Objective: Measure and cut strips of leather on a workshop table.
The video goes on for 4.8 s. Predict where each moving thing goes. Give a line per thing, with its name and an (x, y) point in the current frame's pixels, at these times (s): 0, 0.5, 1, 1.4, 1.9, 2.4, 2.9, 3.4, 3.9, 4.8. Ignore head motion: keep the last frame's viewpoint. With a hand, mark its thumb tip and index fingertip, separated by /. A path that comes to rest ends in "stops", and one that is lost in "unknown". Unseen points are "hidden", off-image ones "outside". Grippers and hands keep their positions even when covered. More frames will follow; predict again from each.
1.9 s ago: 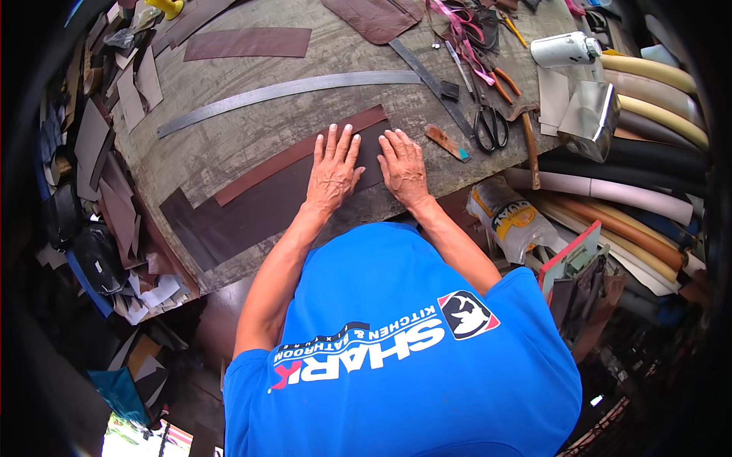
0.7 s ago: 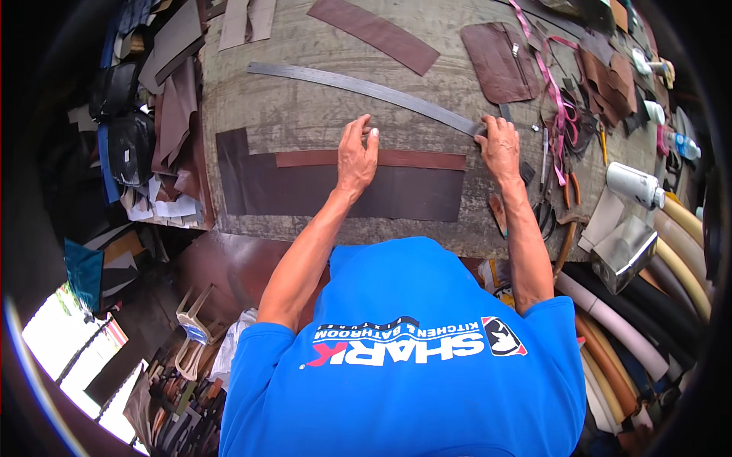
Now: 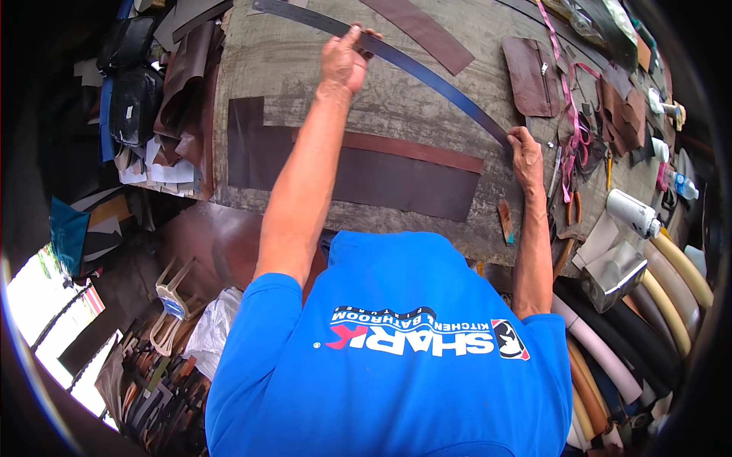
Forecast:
long steel ruler: (400, 61) (371, 159) (369, 157) (367, 155) (368, 153) (368, 153) (372, 154) (379, 146) stops
wood-handled knife with teal tip: (506, 222) hidden hidden hidden hidden hidden hidden (502, 215) (514, 203) (296, 145)
left hand: (356, 27)/(361, 25) (252, 139)/(252, 139) (264, 149)/(244, 150) (283, 151)/(261, 147) (285, 150)/(263, 145) (281, 149)/(258, 145) (282, 148)/(258, 144) (291, 150)/(253, 145) (304, 151)/(262, 146) (342, 150)/(291, 144)
right hand: (512, 137)/(513, 134) (488, 190)/(493, 172) (488, 192)/(494, 176) (488, 192)/(492, 175) (493, 189)/(496, 175) (489, 187)/(494, 174) (490, 189)/(495, 174) (505, 226)/(515, 217) (507, 207)/(511, 209) (313, 141)/(307, 134)

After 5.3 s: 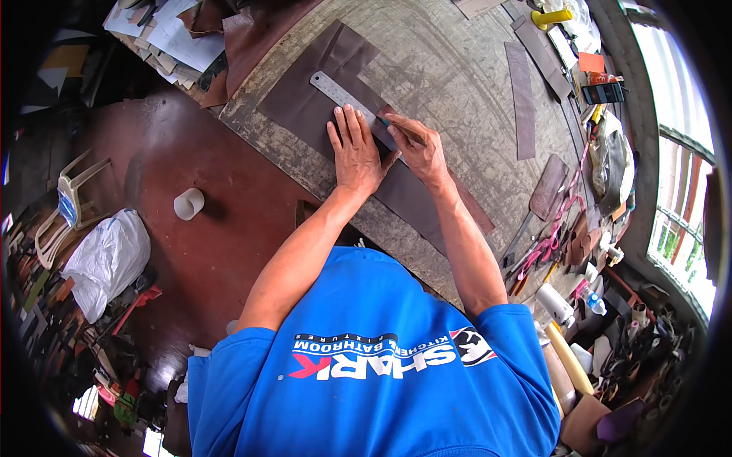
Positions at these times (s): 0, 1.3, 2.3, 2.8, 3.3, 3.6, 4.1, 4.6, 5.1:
long steel ruler: (403, 159) (403, 159) (403, 159) (403, 159) (406, 145) (408, 153) (396, 175) (400, 185) (400, 185)
wood-handled knife with teal tip: (391, 126) (444, 175) (472, 203) (504, 244) (487, 235) (479, 248) (488, 260) (384, 144) (369, 133)
dark brown notched leather sheet: (387, 186) (387, 186) (387, 186) (387, 186) (381, 158) (374, 154) (360, 162) (334, 159) (334, 159)
left hand: (398, 151)/(359, 112) (404, 153)/(356, 103) (457, 213)/(435, 176) (458, 211)/(429, 173) (362, 141)/(346, 120) (341, 119)/(331, 89) (339, 123)/(342, 95) (352, 121)/(371, 110) (350, 123)/(375, 113)
right hand: (393, 130)/(391, 118) (439, 175)/(435, 164) (462, 195)/(458, 186) (494, 238)/(493, 234) (480, 239)/(491, 228) (481, 251)/(489, 240) (487, 255)/(484, 250) (377, 143)/(390, 133) (365, 135)/(380, 129)

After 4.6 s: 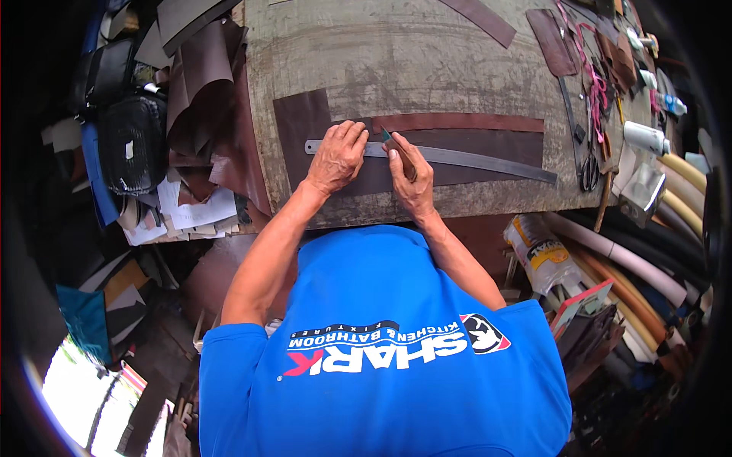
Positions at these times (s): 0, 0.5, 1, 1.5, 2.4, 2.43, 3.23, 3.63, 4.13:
wood-handled knife with teal tip: (397, 152) (380, 154) (381, 153) (376, 153) (401, 114) (420, 114) (557, 147) (561, 157) (561, 157)
left hand: (363, 150)/(367, 131) (363, 152)/(372, 130) (363, 154)/(372, 131) (366, 155)/(371, 134) (362, 148)/(367, 130) (365, 141)/(369, 123) (369, 129)/(369, 112) (381, 139)/(384, 126) (405, 112)/(397, 103)
right hand: (393, 153)/(395, 136) (380, 155)/(386, 140) (380, 157)/(385, 143) (376, 155)/(381, 141) (396, 115)/(402, 103) (418, 119)/(422, 107) (546, 144)/(559, 135) (494, 139)/(495, 122) (488, 140)/(494, 119)

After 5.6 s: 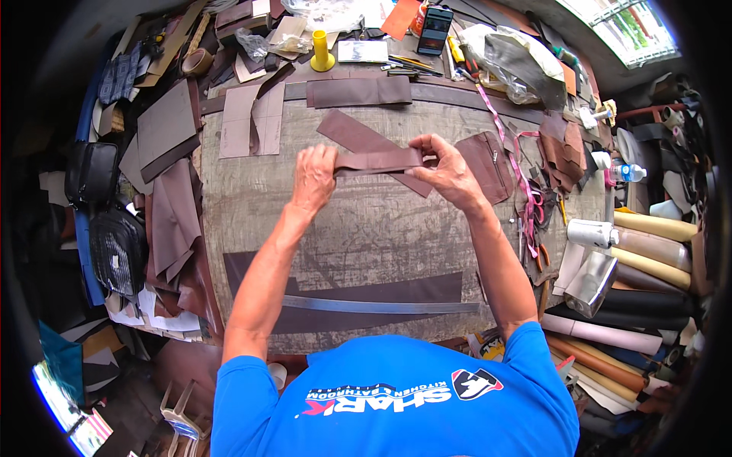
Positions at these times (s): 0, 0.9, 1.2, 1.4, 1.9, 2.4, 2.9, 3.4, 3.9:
long steel ruler: (372, 307) (351, 305) (365, 299) (364, 297) (366, 293) (368, 302) (372, 310) stops
narrow reddish-brown leather strip: (377, 161) hidden hidden hidden hidden hidden hidden (357, 91) (357, 91)
wide reddish-brown leather strip: (372, 145) (372, 145) (372, 145) (372, 145) (372, 145) (372, 145) (372, 145) (372, 145) (360, 165)
left hand: (332, 164)/(338, 156) (263, 295)/(244, 281) (274, 297)/(251, 286) (270, 295)/(248, 285) (269, 292)/(246, 280) (264, 303)/(248, 285) (260, 322)/(255, 308) (262, 324)/(258, 310) (366, 241)/(377, 232)
right hand: (413, 171)/(413, 145) (440, 302)/(440, 290) (422, 312)/(421, 300) (421, 306)/(420, 296) (419, 303)/(420, 295) (414, 316)/(418, 302) (426, 316)/(427, 304) (430, 230)/(441, 214) (395, 210)/(396, 200)

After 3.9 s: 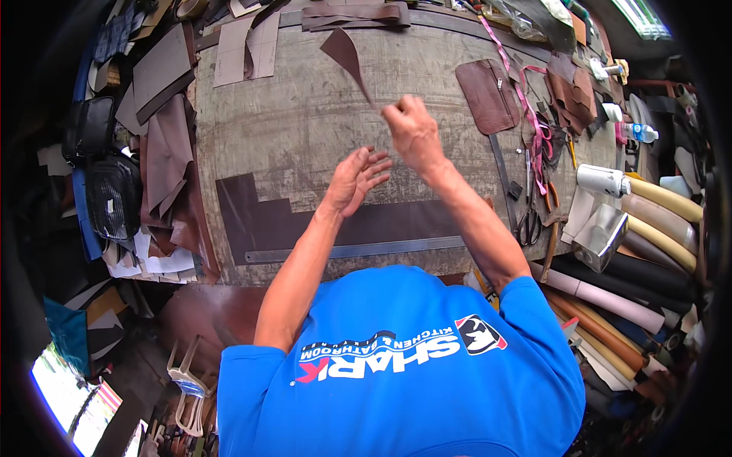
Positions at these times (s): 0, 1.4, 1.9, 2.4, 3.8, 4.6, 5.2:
wide reddish-brown leather strip: (359, 78) (399, 212) (405, 211) stops
left hand: (364, 151)/(377, 147) (343, 210)/(332, 209) (343, 207)/(337, 209) (345, 211)/(338, 211) (345, 210)/(334, 212) (343, 208)/(332, 204) (351, 229)/(350, 212)
right hand: (396, 123)/(396, 112) (455, 205)/(463, 199) (461, 201)/(468, 199) (461, 201)/(469, 199) (497, 209)/(499, 209) (449, 239)/(455, 229) (450, 224)/(455, 212)

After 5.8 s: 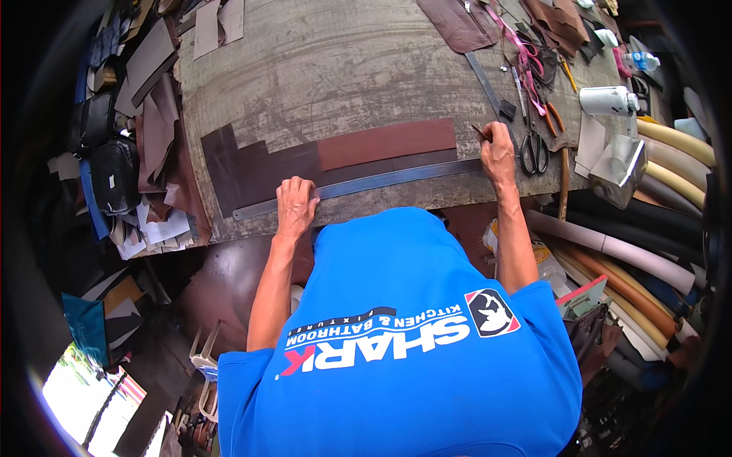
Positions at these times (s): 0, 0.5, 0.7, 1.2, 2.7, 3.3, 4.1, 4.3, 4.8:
long steel ruler: (360, 184) (351, 193) (330, 182) (326, 176) (321, 174) (321, 174) (321, 174) (321, 174) (338, 153)
wood-handled knife with teal tip: (483, 134) (386, 193) (388, 209) (350, 236) (360, 226) (336, 149) (341, 200) (357, 229) (378, 239)
left hand: (315, 198)/(312, 184) (310, 203)/(320, 193) (312, 181)/(317, 164) (319, 168)/(312, 137) unknown
right hand: (481, 138)/(485, 133) (398, 203)/(391, 191) (392, 213)/(391, 209) (345, 236)/(350, 234) (356, 217)/(361, 221) (331, 142)/(331, 137) (337, 192)/(336, 183) (355, 225)/(355, 217) (366, 243)/(378, 231)

